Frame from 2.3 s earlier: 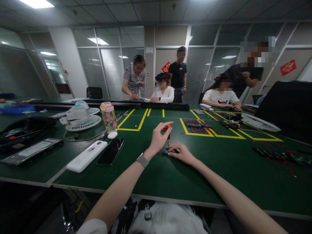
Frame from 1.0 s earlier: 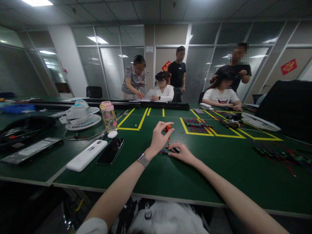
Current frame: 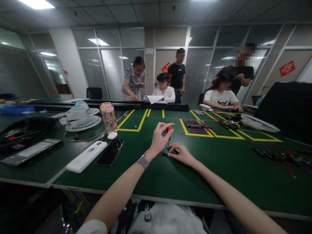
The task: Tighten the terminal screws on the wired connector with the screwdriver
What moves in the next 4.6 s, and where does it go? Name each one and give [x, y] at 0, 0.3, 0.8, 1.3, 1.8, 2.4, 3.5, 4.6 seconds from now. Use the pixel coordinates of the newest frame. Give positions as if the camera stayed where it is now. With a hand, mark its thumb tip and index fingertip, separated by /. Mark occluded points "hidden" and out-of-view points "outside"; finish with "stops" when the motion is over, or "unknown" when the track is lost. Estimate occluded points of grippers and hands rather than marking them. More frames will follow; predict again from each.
right hand: [169, 155]/[170, 154] [169, 155]/[170, 154] [169, 155]/[170, 154] [169, 155]/[170, 154] [169, 154]/[170, 154] [169, 155]/[170, 154] [168, 150]/[169, 150] [169, 150]/[167, 148]

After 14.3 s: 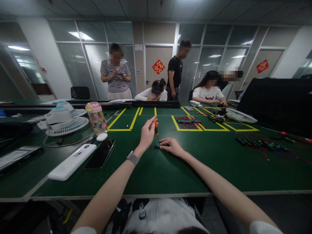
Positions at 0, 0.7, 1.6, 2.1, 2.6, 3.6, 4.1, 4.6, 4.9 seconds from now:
left hand: [155, 123]/[158, 116] [157, 123]/[160, 117] [161, 126]/[161, 119] [156, 123]/[157, 119] [155, 123]/[158, 116] [158, 124]/[159, 118] [156, 123]/[158, 116] [157, 125]/[160, 117] [159, 125]/[161, 118]

